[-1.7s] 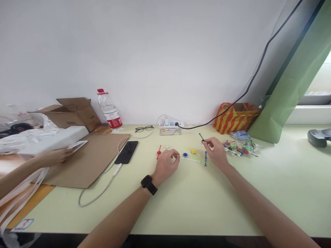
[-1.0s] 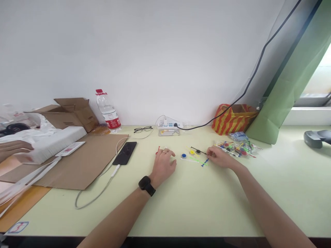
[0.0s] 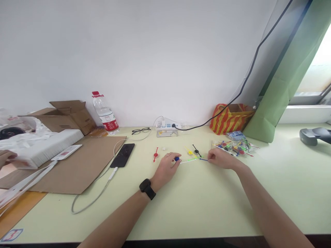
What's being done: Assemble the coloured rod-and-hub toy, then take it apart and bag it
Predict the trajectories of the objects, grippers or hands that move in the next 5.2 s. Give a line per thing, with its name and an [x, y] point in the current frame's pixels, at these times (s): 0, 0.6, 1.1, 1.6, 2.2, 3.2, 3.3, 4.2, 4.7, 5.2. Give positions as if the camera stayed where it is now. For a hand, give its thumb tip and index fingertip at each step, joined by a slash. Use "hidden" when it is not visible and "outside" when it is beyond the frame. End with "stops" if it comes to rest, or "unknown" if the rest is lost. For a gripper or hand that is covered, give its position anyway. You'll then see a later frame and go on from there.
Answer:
blue rod: [204, 159] [199, 156] [199, 156] [204, 160] [204, 160] [192, 166] [192, 166] [181, 162] [183, 161] [184, 160]
blue hub: [177, 158] [184, 167] [181, 164] [179, 161] [176, 159] [175, 156] [174, 156] [182, 160] stops
left hand: [180, 160]/[182, 158] [185, 170]/[191, 171] [185, 170]/[192, 169] [182, 163]/[185, 159] [184, 161]/[182, 158] [179, 156]/[180, 153] [180, 156]/[180, 153] [188, 164]/[189, 158] [187, 163]/[189, 158] [183, 159]/[187, 159]
right hand: [212, 161]/[211, 163] [201, 158]/[195, 152] [198, 158]/[195, 155] [201, 160]/[196, 152] [210, 162]/[210, 162] [194, 167]/[187, 164] [194, 167]/[187, 163] [187, 163]/[182, 158] [187, 162]/[188, 163] [189, 159]/[188, 160]

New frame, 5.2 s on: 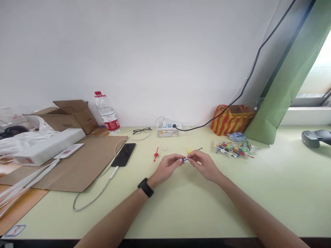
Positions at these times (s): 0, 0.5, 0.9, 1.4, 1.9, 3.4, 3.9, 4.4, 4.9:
left hand: [183, 159]/[187, 159] [182, 159]/[182, 155] [182, 158]/[181, 155] [183, 160]/[183, 157] [181, 158]/[181, 156] stops
right hand: [189, 159]/[188, 160] [191, 161]/[191, 143] [189, 168]/[203, 174] [188, 169]/[185, 165] [190, 159]/[187, 153] [194, 150]/[189, 151] [195, 150]/[191, 164] [192, 153]/[184, 163] [192, 154]/[190, 145]

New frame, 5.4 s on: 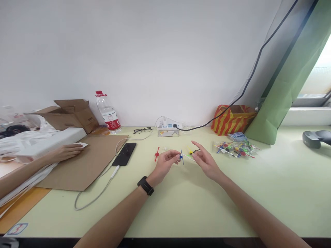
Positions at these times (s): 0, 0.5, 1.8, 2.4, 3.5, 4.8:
blue rod: [182, 157] [181, 157] [183, 158] [182, 159] [182, 159] [214, 139]
blue hub: [180, 157] [180, 156] [181, 157] [181, 159] [180, 158] [215, 141]
left hand: [181, 156]/[182, 155] [181, 155]/[180, 155] [182, 157]/[182, 156] [182, 158]/[182, 157] [182, 157]/[181, 156] [175, 161]/[177, 153]
right hand: [193, 155]/[192, 142] [198, 153]/[206, 173] [192, 153]/[184, 153] [195, 151]/[188, 163] [203, 148]/[209, 171] [216, 140]/[216, 143]

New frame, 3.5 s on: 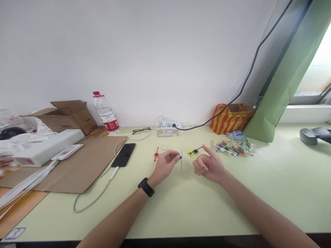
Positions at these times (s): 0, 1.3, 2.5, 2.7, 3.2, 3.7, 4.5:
blue rod: [182, 158] [213, 139] hidden hidden [208, 152] stops
blue hub: [180, 157] [214, 139] hidden hidden hidden [209, 154] [209, 154]
white rod: [189, 157] [189, 157] [189, 157] [189, 157] [189, 157] [187, 165] [187, 157]
white hub: [164, 148] hidden hidden hidden hidden [187, 167] [185, 167]
left hand: [182, 157]/[180, 155] [175, 161]/[176, 153] [175, 160]/[176, 152] [176, 160]/[176, 147] [183, 166]/[188, 167] [187, 170]/[187, 167] [187, 170]/[188, 169]
right hand: [203, 147]/[208, 170] [215, 139]/[215, 142] [202, 151]/[203, 154] [197, 155]/[196, 157] [195, 158]/[193, 160] [188, 170]/[188, 169] [191, 162]/[189, 161]

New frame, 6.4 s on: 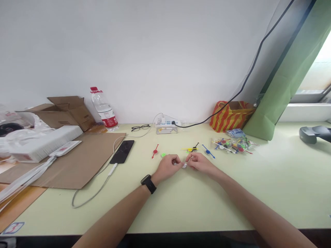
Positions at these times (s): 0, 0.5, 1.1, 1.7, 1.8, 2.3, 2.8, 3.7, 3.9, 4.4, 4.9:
green rod: [193, 154] [193, 154] [193, 154] [193, 154] [193, 154] [192, 154] [195, 148] [179, 158] [181, 157] [182, 159] [185, 156]
green hub: [163, 156] [163, 156] hidden hidden hidden [168, 151] [172, 152] [181, 154] [181, 155] [182, 158] [184, 156]
left hand: [184, 164]/[181, 167] [185, 165]/[182, 160] [175, 151]/[176, 152] [165, 157]/[171, 151] [164, 158]/[171, 151] [171, 151]/[173, 150] [173, 145]/[172, 149] [187, 160]/[186, 153] [186, 158]/[187, 154] [186, 160]/[188, 159] [184, 156]/[185, 157]
right hand: [189, 165]/[187, 163] [187, 165]/[189, 165] [198, 143]/[194, 154] [199, 156]/[194, 154] [198, 157]/[193, 154] [199, 157]/[197, 159] [198, 147]/[196, 147] [187, 157]/[183, 153] [186, 158]/[186, 156] [186, 158]/[186, 160] [189, 156]/[188, 156]

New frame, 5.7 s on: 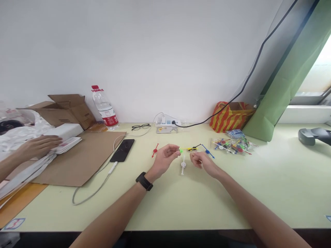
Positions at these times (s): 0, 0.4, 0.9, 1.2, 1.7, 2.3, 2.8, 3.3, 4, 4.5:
green rod: [183, 152] [181, 151] [179, 149] [176, 148] [175, 148] [179, 151] [178, 150] [177, 150] [178, 153] [179, 153]
green hub: [181, 151] [179, 151] [177, 149] [174, 148] [173, 147] [178, 151] [177, 149] [176, 150] [177, 153] [178, 152]
left hand: [181, 153]/[179, 149] [182, 154]/[176, 153] [179, 151]/[174, 152] [177, 149]/[171, 149] [175, 147]/[171, 147] [178, 150]/[179, 148] [177, 149]/[177, 147] [178, 150]/[176, 148] [179, 151]/[175, 152] [178, 150]/[175, 152]
right hand: [193, 150]/[198, 167] [195, 146]/[194, 163] [199, 144]/[196, 161] [190, 159]/[193, 161] [186, 161]/[183, 159] [190, 155]/[186, 146] [196, 149]/[200, 167] [193, 152]/[195, 168] [190, 153]/[195, 163] [188, 157]/[188, 159]

